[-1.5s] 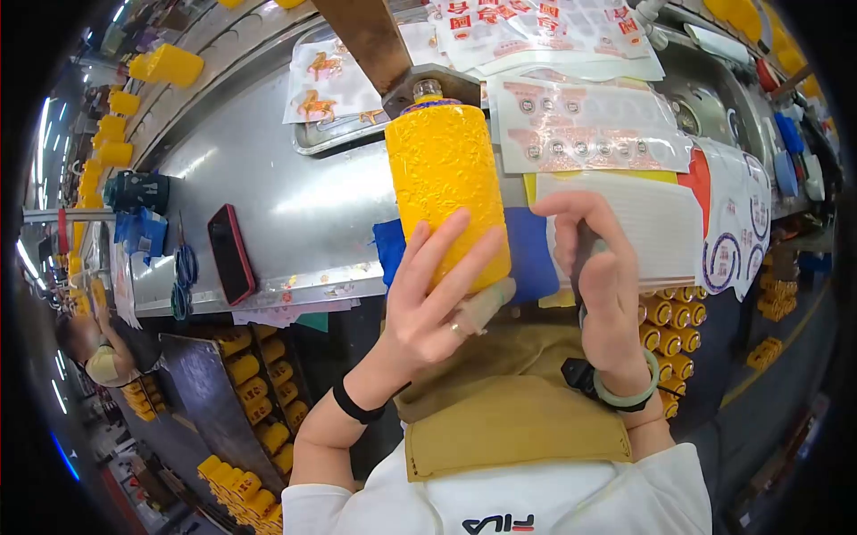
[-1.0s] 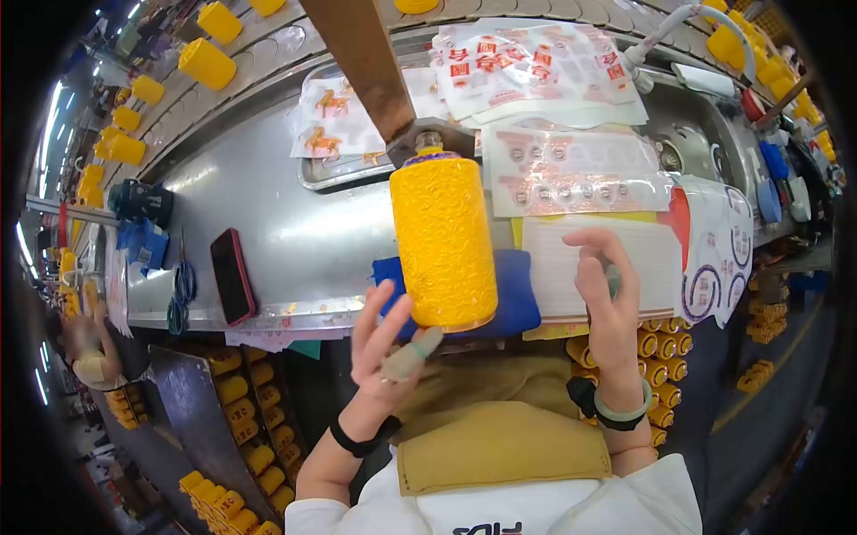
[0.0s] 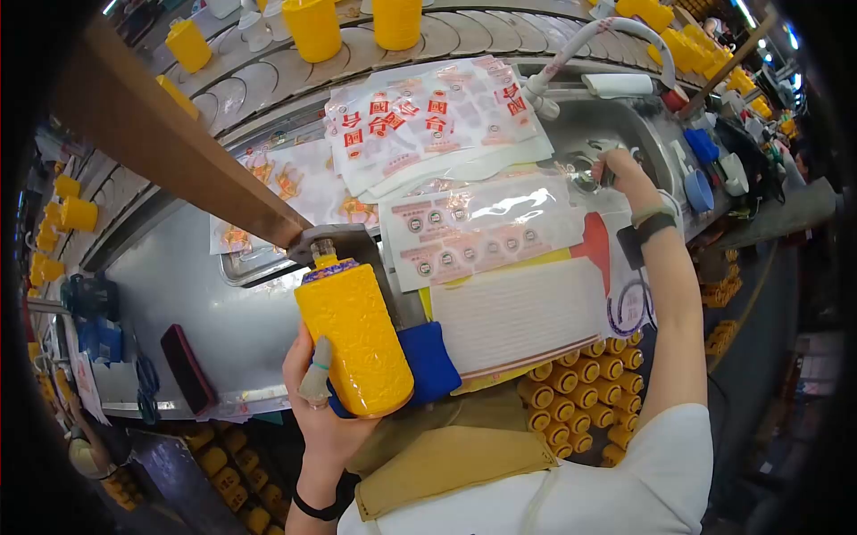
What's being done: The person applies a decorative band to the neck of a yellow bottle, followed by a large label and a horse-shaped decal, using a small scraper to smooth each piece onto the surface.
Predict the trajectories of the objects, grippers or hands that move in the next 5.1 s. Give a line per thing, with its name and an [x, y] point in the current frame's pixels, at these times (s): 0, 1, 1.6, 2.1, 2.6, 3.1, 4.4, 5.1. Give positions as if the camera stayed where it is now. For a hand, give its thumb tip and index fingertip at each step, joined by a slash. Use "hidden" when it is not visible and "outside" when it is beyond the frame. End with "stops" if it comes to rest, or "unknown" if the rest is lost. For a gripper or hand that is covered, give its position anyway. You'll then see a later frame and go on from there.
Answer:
small green and black scraper: [607, 175] hidden hidden [440, 199] [438, 356] [426, 336] [447, 331] [387, 264]
label decal with red characters: [437, 118] [447, 113] [455, 128] [362, 185] [335, 328] [344, 328] stops
left hand: [400, 394]/[325, 334] [379, 389]/[326, 340] [386, 389]/[322, 339] [386, 403]/[306, 335] [344, 350]/[299, 287] [351, 349]/[316, 303] [340, 346]/[299, 293] [354, 352]/[314, 300]
right hand: [593, 153]/[590, 155] [474, 134]/[451, 116] [465, 135]/[465, 130] [398, 182]/[394, 187] [405, 346]/[372, 333] [376, 351]/[379, 341] [402, 321]/[402, 310] [332, 284]/[362, 261]

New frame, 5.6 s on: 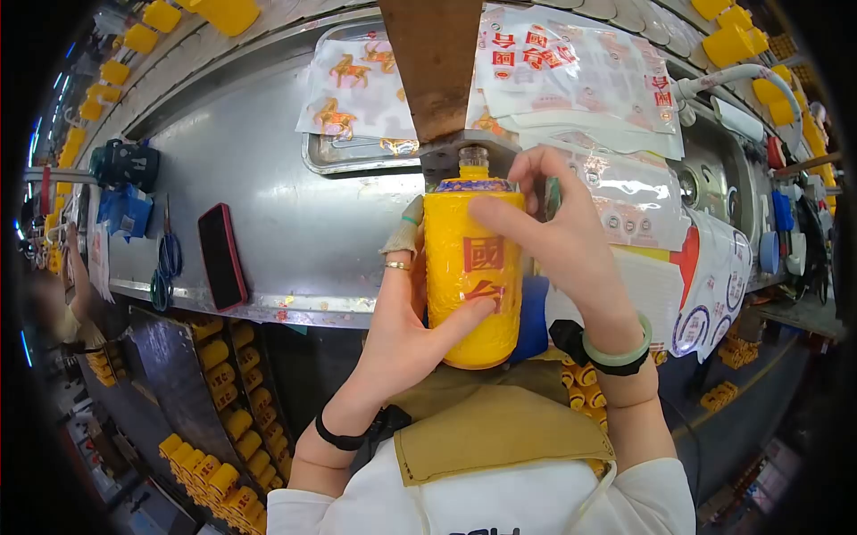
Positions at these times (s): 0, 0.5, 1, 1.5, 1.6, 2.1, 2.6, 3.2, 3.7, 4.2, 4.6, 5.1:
small green and black scraper: [552, 198] [556, 206] [565, 244] [556, 255] stops
left hand: [490, 302]/[433, 201] [479, 308]/[428, 208] [465, 261]/[428, 186] [469, 254]/[435, 177] [470, 250]/[439, 185] [464, 245]/[438, 185] [466, 253]/[428, 180] [467, 248]/[434, 181] [467, 250]/[431, 179] [466, 252]/[431, 177] [467, 250]/[433, 177] [473, 260]/[434, 181]
right hand: [478, 210]/[511, 185] [485, 213]/[511, 190] [519, 210]/[523, 185] [497, 256]/[516, 192] [497, 256]/[517, 192] [497, 253]/[516, 192] [500, 252]/[516, 191] [495, 254]/[517, 192] stops

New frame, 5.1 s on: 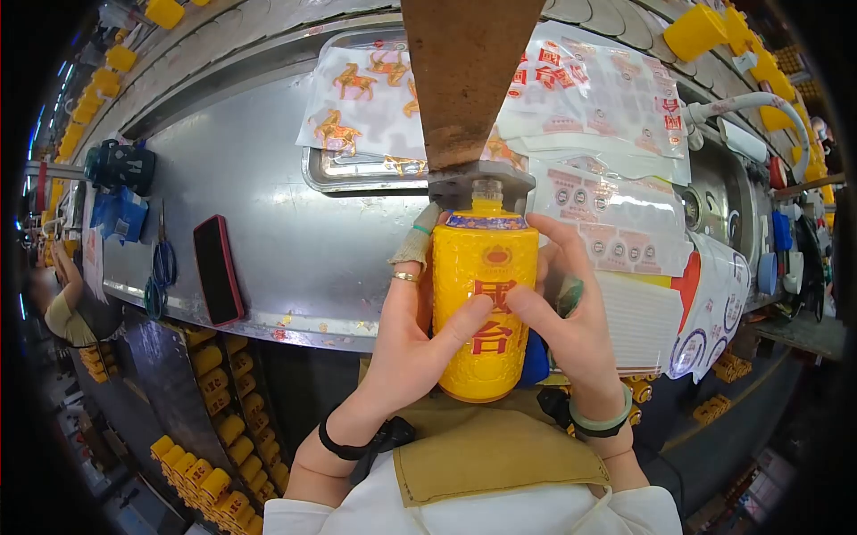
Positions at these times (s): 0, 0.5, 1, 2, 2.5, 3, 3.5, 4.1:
small green and black scraper: [569, 294] [569, 295] [569, 295] [567, 228] [530, 170] [560, 279] stops
left hand: [484, 301]/[445, 213] [484, 301]/[445, 213] [484, 298]/[445, 212] [484, 301]/[446, 215] [475, 294]/[445, 213] [477, 288]/[442, 213] [498, 321]/[440, 216] [497, 321]/[435, 219]

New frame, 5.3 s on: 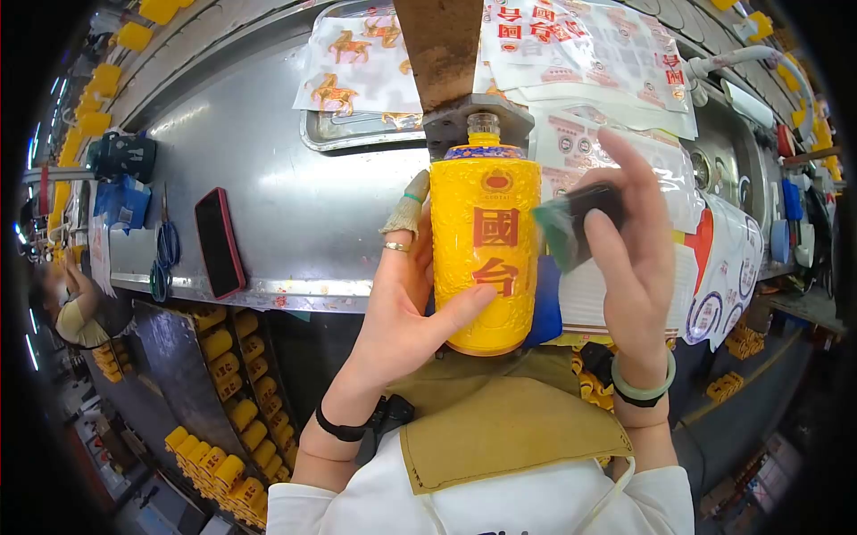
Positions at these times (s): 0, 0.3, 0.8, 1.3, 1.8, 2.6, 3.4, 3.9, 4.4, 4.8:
small green and black scraper: [578, 223] [522, 273] [596, 262] [565, 257] [561, 257] [583, 250] [577, 262] [574, 254] [566, 259] [566, 237]
left hand: [495, 291]/[430, 176] [444, 275]/[422, 184] [487, 278]/[443, 182] [498, 281]/[438, 189] [493, 275]/[441, 189] [480, 268]/[436, 186] [485, 272]/[437, 190] [524, 288]/[465, 197] [522, 292]/[476, 215] [480, 269]/[447, 196]
right hand: [589, 222]/[600, 142] [531, 335]/[511, 328] [595, 267]/[607, 219] [517, 272]/[530, 198] [503, 272]/[532, 191] [543, 248]/[534, 195] [523, 284]/[535, 197] [526, 268]/[531, 197] [552, 243]/[552, 191] [577, 232]/[588, 193]

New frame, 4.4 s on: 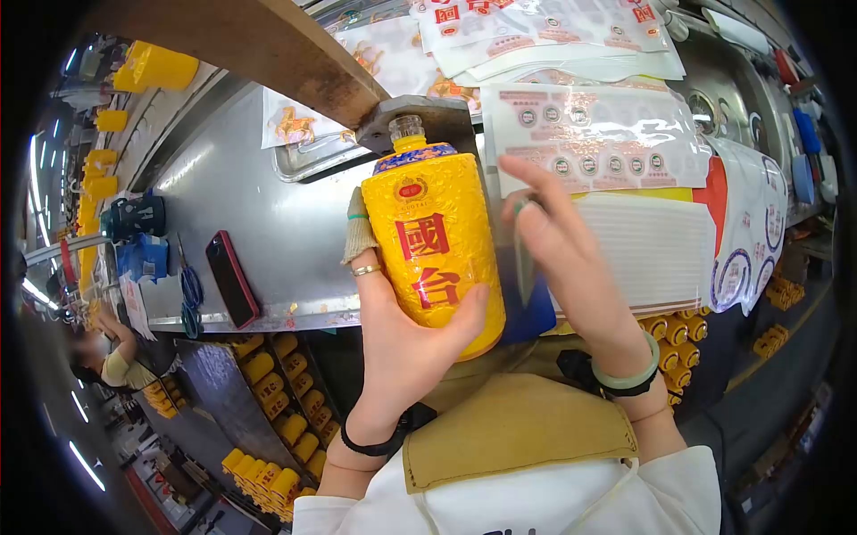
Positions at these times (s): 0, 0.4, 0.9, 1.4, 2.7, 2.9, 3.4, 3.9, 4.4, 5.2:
small green and black scraper: [524, 250] [510, 228] [533, 218] [530, 239] [481, 185] [406, 302] [523, 137] [524, 228] [527, 265] [477, 202]
label decal with red characters: [428, 253] [429, 253] [433, 252] [431, 251] [437, 250] [436, 245] [419, 255] [412, 254] [414, 255] [462, 242]
left hand: [478, 293]/[416, 222] [416, 280]/[385, 209] [393, 278]/[374, 208] [406, 276]/[383, 212] [368, 263]/[381, 214] [328, 265]/[358, 214] [427, 325]/[380, 229] [405, 300]/[397, 228] [420, 296]/[396, 222] [465, 330]/[368, 240]
right hand: [498, 237]/[499, 176] [525, 220]/[526, 173] [547, 209]/[537, 166] [479, 269]/[491, 218] [499, 189]/[474, 152] [438, 361]/[395, 350] [539, 118]/[503, 67] [453, 261]/[483, 196] [462, 301]/[487, 230] [480, 198]/[393, 176]

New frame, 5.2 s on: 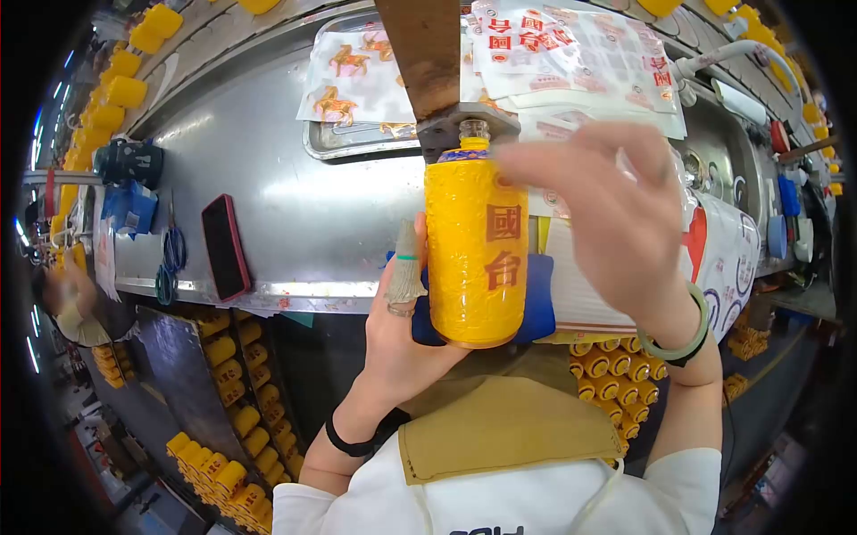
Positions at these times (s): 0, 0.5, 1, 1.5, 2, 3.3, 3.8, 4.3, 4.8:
small green and black scraper: [541, 202] [524, 150] [500, 179] [602, 191] [583, 188] [554, 245] [555, 245] [516, 244] [482, 265]
label decal with red characters: [503, 239] [501, 239] [485, 244] stops
left hand: [486, 322]/[422, 221] [487, 324]/[424, 221] [487, 338]/[416, 223] [511, 352]/[473, 236] [538, 326]/[487, 224] [480, 282]/[429, 191] [483, 283]/[429, 193] [502, 343]/[432, 235] [506, 325]/[438, 228]
right hand: [555, 197]/[512, 160] [544, 193]/[533, 172] [526, 237]/[504, 224] [610, 199]/[637, 161] [594, 186]/[612, 149] [491, 273]/[527, 172] [490, 277]/[526, 173] [535, 255]/[512, 213] [528, 276]/[504, 268]

